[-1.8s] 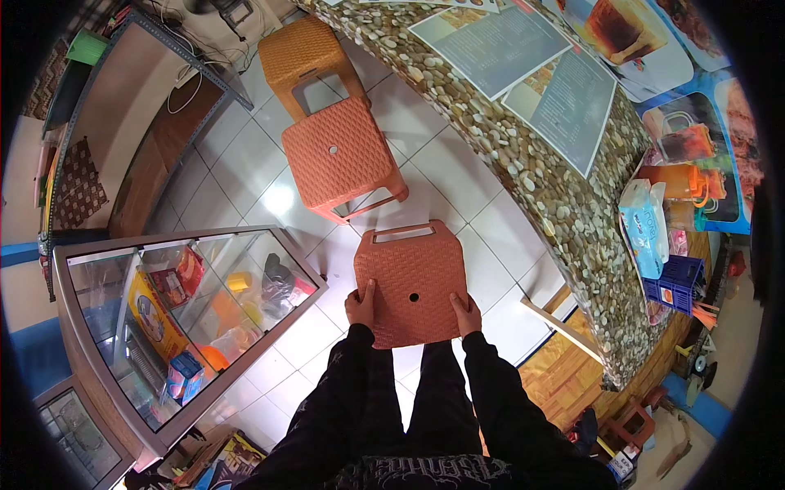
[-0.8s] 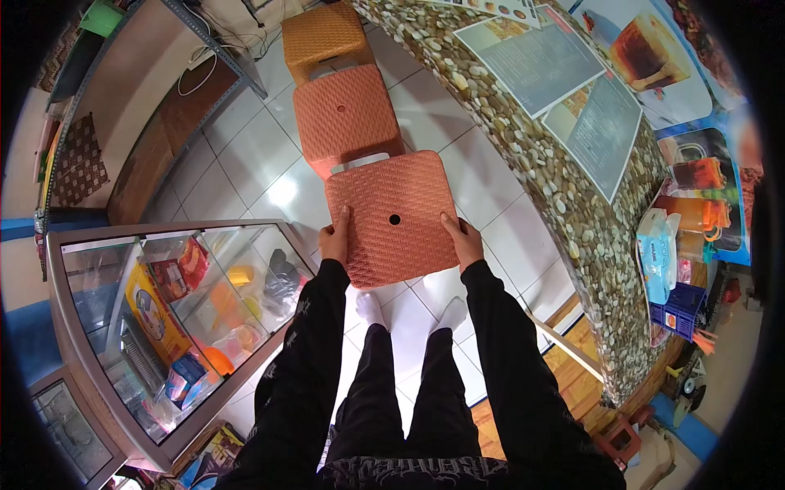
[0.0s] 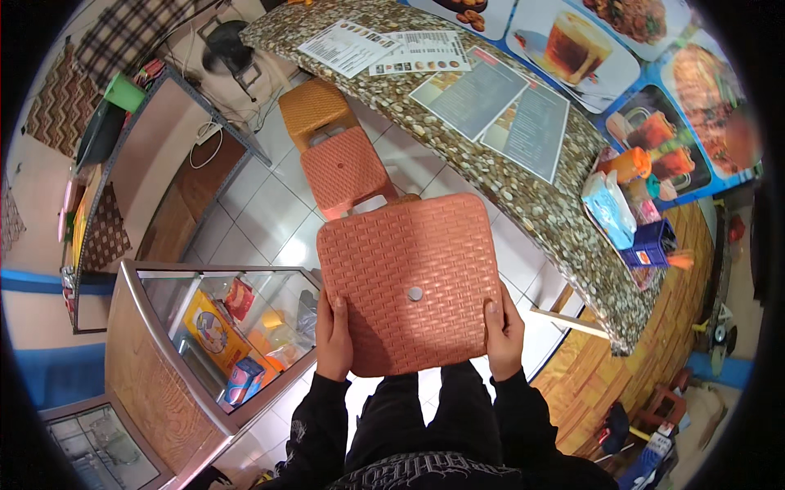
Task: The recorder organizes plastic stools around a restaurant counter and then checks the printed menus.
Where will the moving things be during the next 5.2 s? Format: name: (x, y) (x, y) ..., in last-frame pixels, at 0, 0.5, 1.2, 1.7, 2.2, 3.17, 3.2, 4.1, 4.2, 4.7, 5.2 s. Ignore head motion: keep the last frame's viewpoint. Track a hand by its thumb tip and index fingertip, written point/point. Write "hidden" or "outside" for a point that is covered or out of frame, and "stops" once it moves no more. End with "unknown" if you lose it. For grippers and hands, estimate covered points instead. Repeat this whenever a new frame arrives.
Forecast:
salmon-red plastic stool: (413, 289) (485, 398) (505, 352) (502, 330) (488, 335) (542, 294) (534, 292) stops
tan woven plastic stool: (405, 198) (405, 198) (405, 198) (405, 198) (405, 198) (405, 198) (405, 198) (405, 198) (405, 198) (405, 198) (418, 230)
left hand: (339, 296)/(335, 276) (414, 394)/(397, 369) (468, 348)/(458, 314) (476, 323)/(471, 294) (442, 335)/(430, 323) (494, 317)/(492, 291) (486, 318)/(481, 292) (372, 330)/(359, 301) (371, 325)/(357, 294) (375, 298)/(361, 269) (383, 269)/(368, 256)
right hand: (493, 303)/(498, 280) (545, 403)/(543, 384) (526, 373)/(539, 366) (510, 348)/(517, 345) (492, 363)/(493, 370) (521, 324)/(527, 324) (513, 324)/(521, 322) (439, 342)/(445, 319) (441, 334)/(447, 311) (439, 289)/(451, 270) (416, 288)/(424, 292)

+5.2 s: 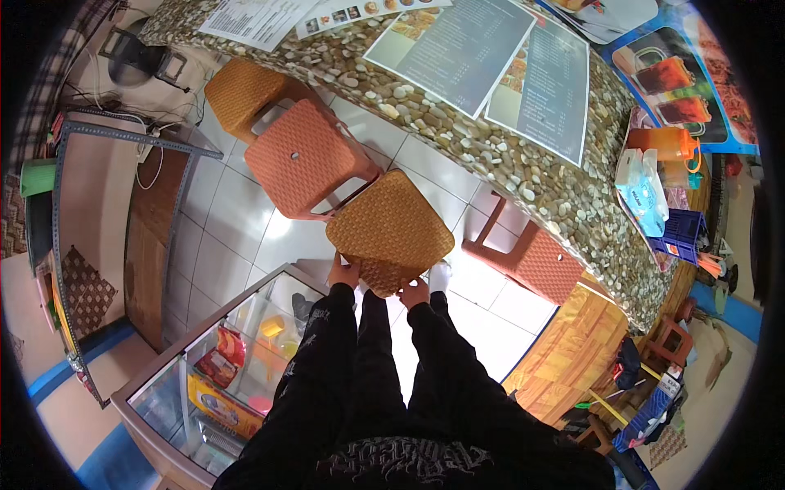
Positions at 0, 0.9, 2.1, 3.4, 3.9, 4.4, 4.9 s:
tan woven plastic stool: (389, 232) (390, 186) stops
salmon-red plastic stool: (304, 159) (304, 159) (304, 159) (304, 159) (304, 159) (295, 173) (336, 153)
left hand: (358, 267)/(338, 254) (360, 257)/(336, 231) (140, 256)/(99, 192) (94, 138)/(102, 89) (229, 175)/(241, 161) (256, 173)/(258, 168) (294, 165)/(306, 145)
right hand: (400, 282)/(408, 280) (441, 259)/(460, 234) (229, 236)/(226, 114) (120, 165)/(125, 127) (271, 245)/(290, 250) (286, 215)/(303, 223) (337, 189)/(361, 196)

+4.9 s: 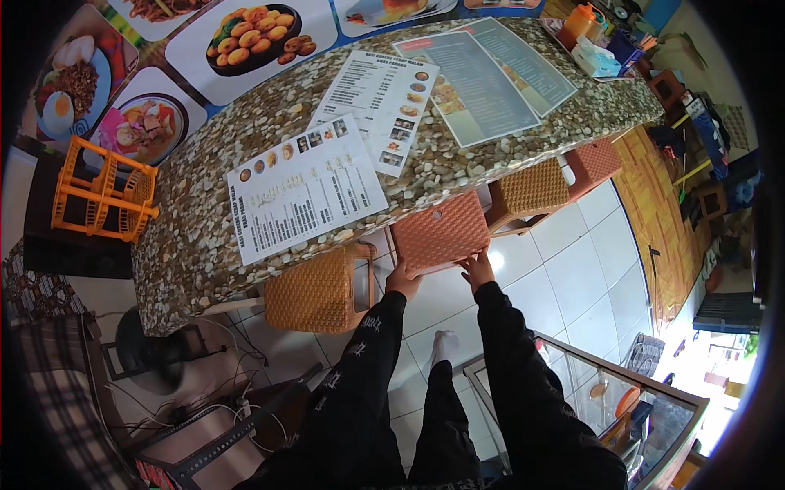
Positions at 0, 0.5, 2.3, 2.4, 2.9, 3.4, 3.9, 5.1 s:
salmon-red plastic stool: (439, 230) (434, 233) (455, 224) (471, 210) (426, 237) stops
tan woven plastic stool: (312, 292) (312, 292) (312, 280) (319, 270) (292, 292) stops
left hand: (418, 273)/(404, 252) (366, 343)/(343, 321) (328, 321)/(306, 300) (348, 306)/(326, 285) (326, 324)/(303, 303) (306, 394)/(279, 363) outside (140, 299)/(118, 243)
right hand: (462, 254)/(477, 240) (444, 310)/(460, 286) (437, 259)/(455, 248) (459, 242)/(465, 227) (421, 255)/(438, 241) (377, 414)/(394, 372) outside (253, 362)/(236, 217)

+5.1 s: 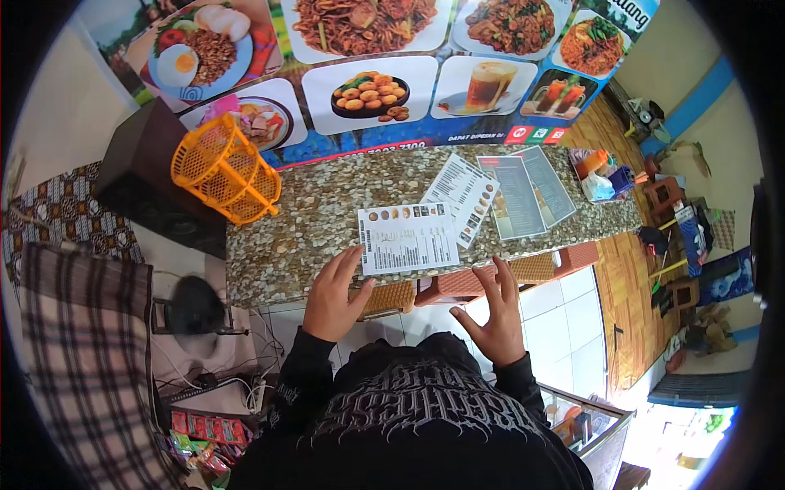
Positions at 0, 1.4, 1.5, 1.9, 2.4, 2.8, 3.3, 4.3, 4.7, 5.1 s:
white laminated menu: (407, 238) (401, 243) (400, 246) (400, 250) (401, 248) (422, 218) (459, 214) (427, 206) (426, 224) (425, 225)
left hand: (371, 282)/(360, 248) (390, 280)/(393, 282) (387, 279)/(392, 282) (390, 277)/(399, 287) (383, 277)/(374, 276) (396, 243)/(388, 231) (426, 221)/(423, 219) (408, 223)/(399, 227) (397, 237)/(391, 232) (392, 239)/(385, 235)
right hand: (458, 311)/(480, 270) (418, 247)/(412, 207) (418, 247)/(411, 208) (420, 244)/(427, 216) (432, 237)/(433, 229) (450, 231)/(454, 226) (472, 234)/(486, 233) (459, 222)/(459, 209) (455, 233)/(453, 226) (453, 238)/(458, 233)

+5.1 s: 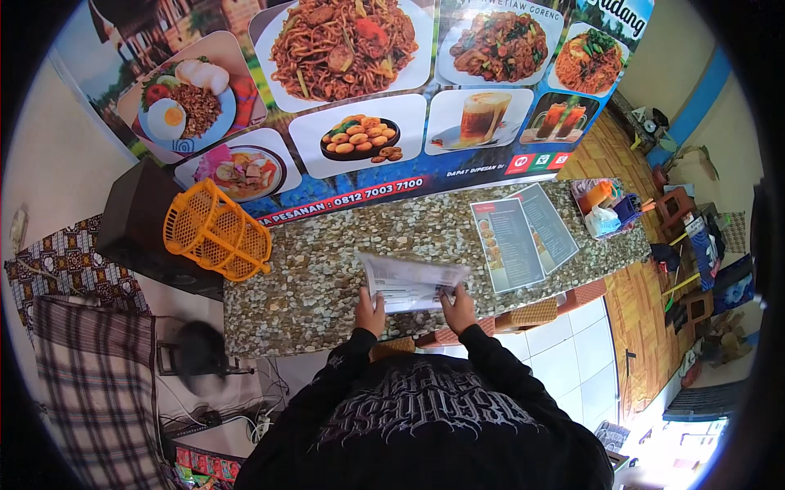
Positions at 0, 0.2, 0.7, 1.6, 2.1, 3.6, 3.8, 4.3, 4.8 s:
white laminated menu: (413, 282) (409, 263) (389, 281) (399, 292) (406, 298) (497, 290) (501, 278) (505, 238) (492, 256)
left hand: (381, 295)/(375, 291) (384, 297)/(377, 295) (361, 282)/(349, 260) (371, 296)/(365, 285) (379, 306)/(374, 298) (461, 302)/(458, 290) (470, 288)/(468, 278) (479, 247)/(475, 237) (465, 270)/(456, 263)
right hand: (443, 293)/(448, 287) (436, 296)/(439, 279) (437, 295)/(430, 285) (433, 315)/(435, 303) (440, 326)/(450, 309) (532, 312)/(531, 304) (538, 303)/(537, 296) (533, 254)/(540, 242) (516, 265)/(524, 255)

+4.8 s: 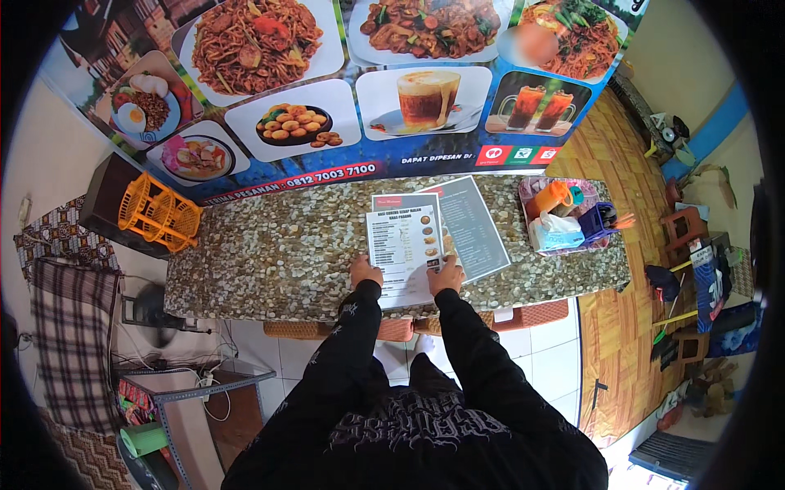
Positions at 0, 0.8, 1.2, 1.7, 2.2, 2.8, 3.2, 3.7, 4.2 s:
white laminated menu: (406, 255) (396, 254) (393, 264) (396, 268) (367, 275) (359, 281) (361, 262) (393, 272) (403, 291)
gray laminated menu: (410, 202) (398, 238) (395, 252) (398, 253) (366, 264) (358, 273) (354, 248) (390, 249) (400, 272)
left hand: (373, 265)/(366, 256) (367, 263)/(356, 244) (359, 274)/(352, 266) (362, 280)/(352, 266) (370, 287)/(367, 280) (373, 302)/(376, 306) (365, 294)/(366, 293) (358, 306)/(357, 292) (368, 324)/(366, 315)
right hand: (432, 270)/(447, 259) (432, 274)/(442, 259) (427, 280)/(431, 274) (425, 285)/(429, 280) (417, 285)/(418, 275) (406, 287)/(397, 276) (405, 290)/(406, 275) (440, 311)/(441, 296) (449, 321)/(453, 312)

